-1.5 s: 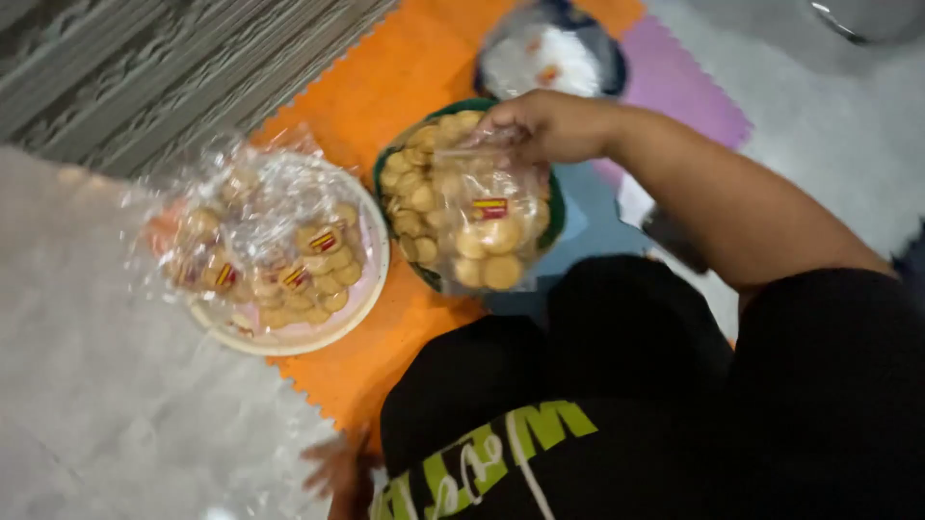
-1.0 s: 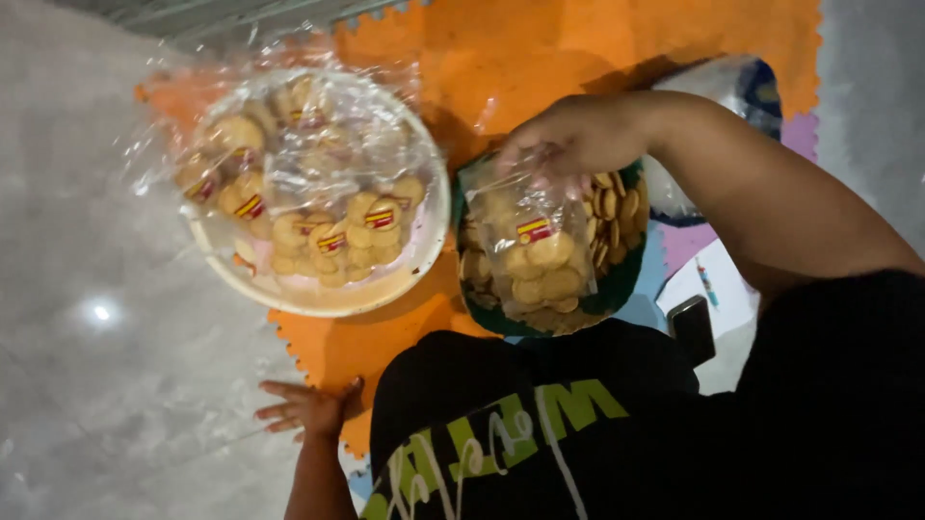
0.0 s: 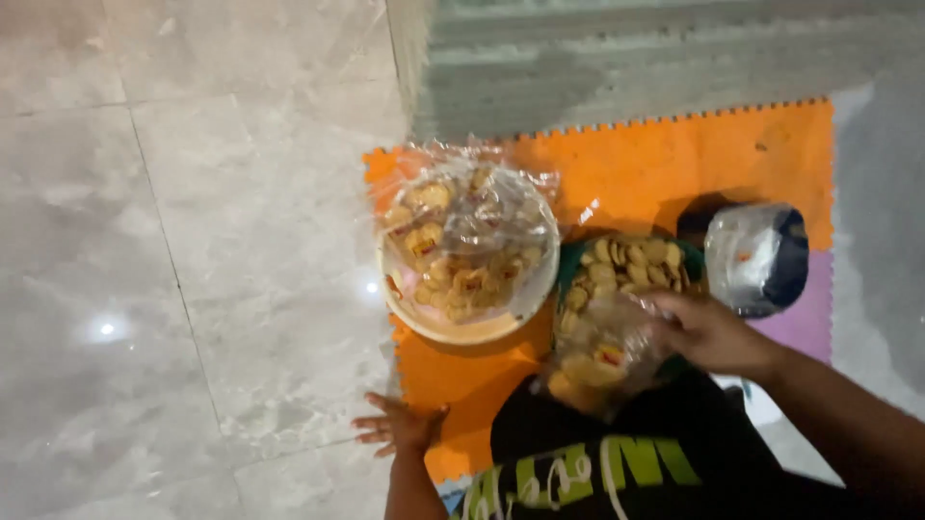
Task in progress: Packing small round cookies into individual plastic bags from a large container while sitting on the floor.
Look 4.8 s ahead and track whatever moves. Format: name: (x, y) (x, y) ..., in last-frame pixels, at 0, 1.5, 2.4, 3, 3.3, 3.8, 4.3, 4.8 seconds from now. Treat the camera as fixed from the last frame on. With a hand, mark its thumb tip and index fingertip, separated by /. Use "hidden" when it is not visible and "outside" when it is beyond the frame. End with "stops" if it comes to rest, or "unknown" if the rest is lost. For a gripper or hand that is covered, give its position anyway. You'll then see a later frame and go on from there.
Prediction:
clear labeled plastic bag of cookies: (604, 357) (546, 281) (495, 296) (504, 290) (509, 285) (521, 276) (522, 265) (530, 274)
left hand: (440, 406)/(362, 397) (519, 302)/(510, 292) (470, 322)/(467, 311) (480, 318)/(469, 303) (481, 311)/(472, 297) (481, 298)/(485, 278) (492, 288)/(486, 271) (503, 291)/(491, 277)
right hand: (647, 325)/(626, 301) (581, 260)/(585, 244) (587, 259)/(581, 249) (582, 256)/(577, 244) (572, 256)/(582, 237) (579, 256)/(573, 241) (571, 268)/(571, 258) (610, 232)/(617, 209)

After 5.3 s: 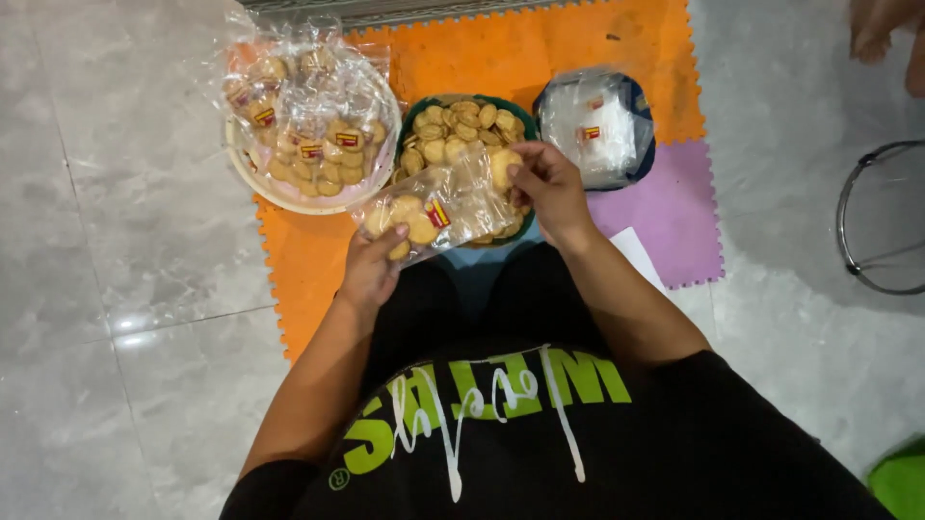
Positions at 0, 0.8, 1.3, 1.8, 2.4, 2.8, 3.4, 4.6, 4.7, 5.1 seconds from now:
clear labeled plastic bag of cookies: (435, 214) (440, 226) (442, 226) (444, 226) (448, 230) (457, 227) (462, 226) (464, 246) (466, 248) (470, 240)
small round cookie: (504, 169) (501, 207) (493, 202) (482, 219) (481, 225) (475, 212) (471, 213) (468, 235) (468, 239) (470, 229)
left hand: (410, 228)/(398, 214) (416, 236)/(403, 219) (419, 238)/(407, 219) (417, 237)/(407, 222) (422, 243)/(412, 230) (435, 239)/(423, 222) (438, 242)/(430, 232) (445, 270)/(451, 253) (457, 271)/(461, 252) (472, 255)/(471, 238)
right hand: (510, 170)/(516, 151) (507, 192)/(509, 180) (501, 205)/(510, 186) (504, 218)/(502, 208) (499, 237)/(497, 212) (498, 234)/(492, 212) (485, 228)/(480, 204) (491, 238)/(470, 215) (493, 238)/(470, 215) (482, 228)/(480, 211)

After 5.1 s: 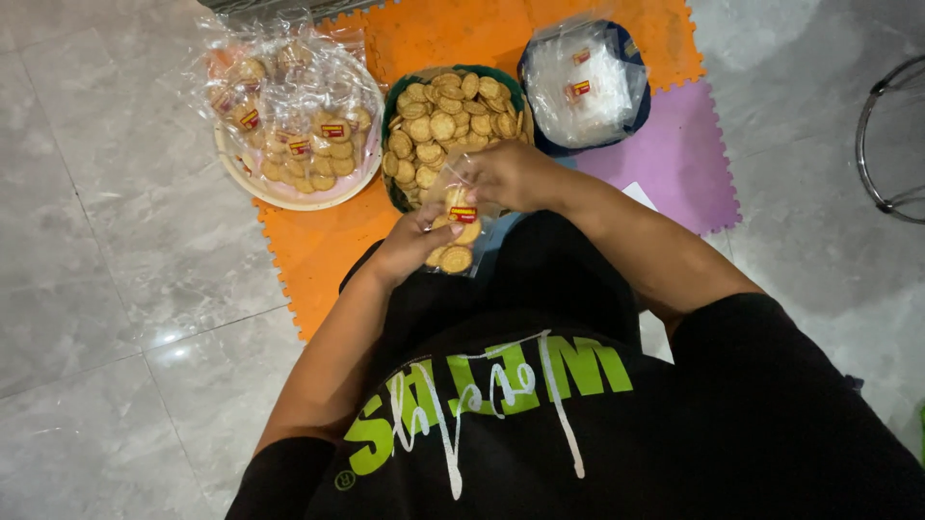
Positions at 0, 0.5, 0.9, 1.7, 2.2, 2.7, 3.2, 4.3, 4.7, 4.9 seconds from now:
clear labeled plastic bag of cookies: (461, 217) (459, 211) (438, 212) (389, 221) (417, 220) (429, 227) (432, 228) (430, 212) (448, 216) (447, 213)
small round cookie: (460, 205) (454, 206) (428, 210) (376, 222) (405, 220) (417, 225) (421, 225) hidden hidden hidden
small round cookie: hidden hidden hidden hidden (437, 121) (449, 181) (451, 199) (441, 209) hidden hidden
left hand: (464, 231)/(462, 214) (458, 219)/(457, 208) (440, 215)/(437, 206) (389, 231)/(384, 215) (415, 231)/(418, 210) (431, 238)/(430, 219) (438, 247)/(436, 217) (429, 218)/(423, 197) (426, 167)/(426, 170) (426, 163)/(426, 173)
right hand: (472, 202)/(468, 184) (463, 196)/(466, 175) (449, 187)/(428, 178) (502, 176)/(507, 164) (456, 122)/(454, 92) (452, 174)/(441, 161) (454, 211)/(437, 192) (435, 175)/(428, 126) (432, 172)/(437, 150) (430, 171)/(435, 156)

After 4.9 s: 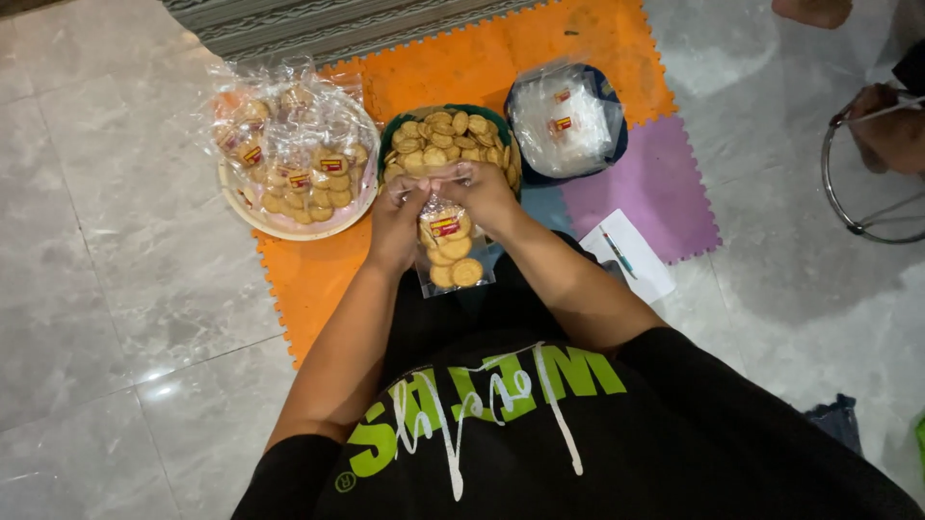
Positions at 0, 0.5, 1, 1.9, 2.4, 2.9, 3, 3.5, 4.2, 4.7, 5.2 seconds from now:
left hand: (424, 183)/(424, 192) (404, 179)/(407, 190) (428, 181)/(426, 187) (427, 187)/(424, 187) (419, 187)/(421, 191) (406, 192)/(409, 193) (406, 193)/(409, 196) (418, 198)/(415, 205) (412, 190)/(413, 200) (398, 182)/(405, 190) (425, 181)/(421, 187)
right hand: (428, 190)/(432, 176) (441, 180)/(446, 181) (434, 180)/(440, 178) (428, 189)/(438, 185) (446, 170)/(450, 182) (441, 179)/(448, 187) (447, 175)/(452, 187) (428, 190)/(438, 192) (423, 197)/(443, 190) (452, 170)/(445, 181) (429, 184)/(437, 186)

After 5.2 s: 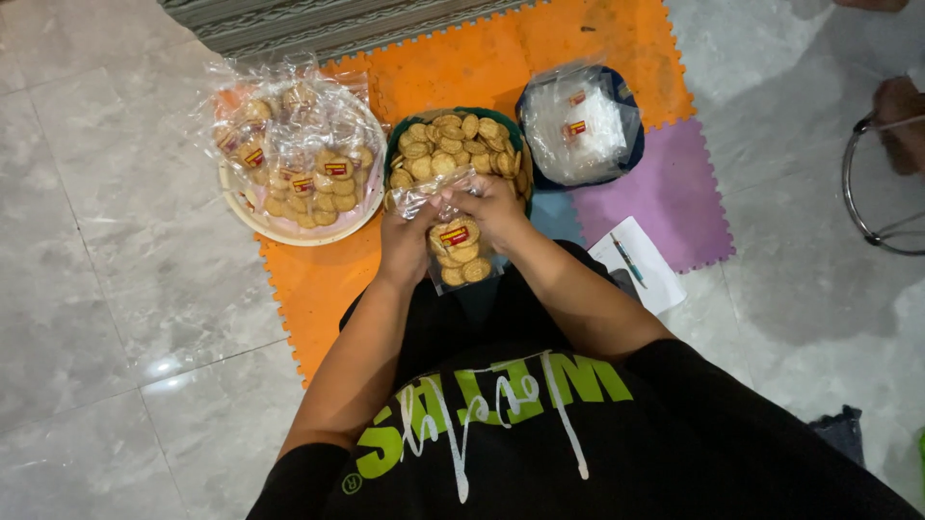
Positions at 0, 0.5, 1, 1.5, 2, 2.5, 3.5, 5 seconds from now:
clear labeled plastic bag of cookies: (454, 235) (448, 231) (453, 238) (449, 234) (452, 238) (449, 236) (375, 216) (267, 188)
left hand: (438, 192)/(433, 197) (409, 189)/(412, 192) (432, 197)/(429, 196) (411, 190)/(415, 197) (431, 200)/(424, 198) (412, 191)/(413, 196) (334, 203)/(342, 209) (332, 254)/(323, 243)
right hand: (441, 193)/(449, 195) (451, 177)/(459, 183) (441, 192)/(452, 194) (452, 177)/(466, 187) (438, 197)/(451, 198) (451, 176)/(467, 185) (473, 229)/(476, 233) (556, 155)/(591, 119)

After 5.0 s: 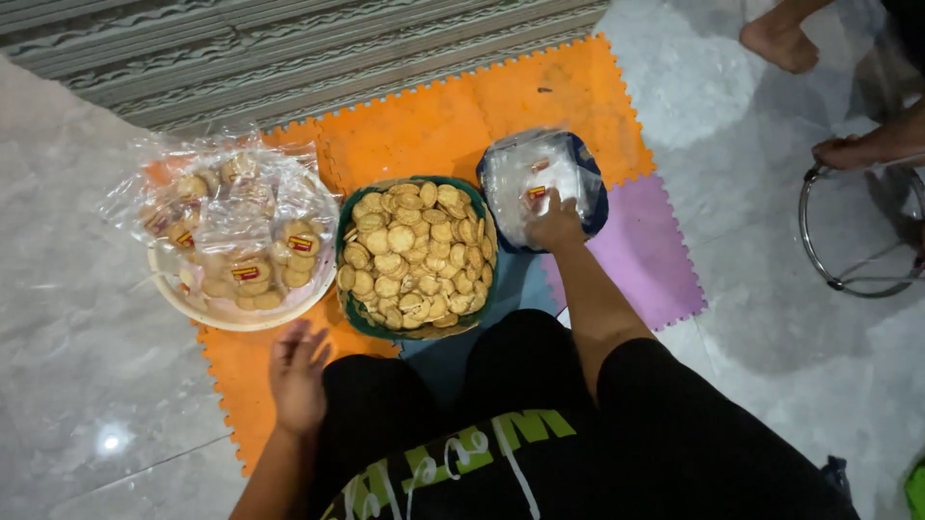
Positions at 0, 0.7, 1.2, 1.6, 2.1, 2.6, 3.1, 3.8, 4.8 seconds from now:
empty clear labeled plastic bag: (536, 191) (467, 245) (429, 339) (426, 361) (437, 367) (396, 358) (368, 338) (367, 342) (308, 460)
left hand: (309, 335)/(299, 324) (390, 267)/(419, 250) (382, 272)/(436, 250) (430, 324)/(459, 272) (437, 333)/(456, 297) (372, 314)/(395, 318) (334, 306)/(366, 288) (362, 301)/(418, 274) (227, 399)/(298, 315)
right hand: (522, 218)/(551, 185) (512, 264)/(518, 245) (469, 305)/(478, 265) (436, 328)/(444, 314) (459, 331)/(464, 320) (558, 328)/(572, 340) (620, 290)/(647, 291) (571, 327)/(638, 296) (558, 285)/(621, 252)

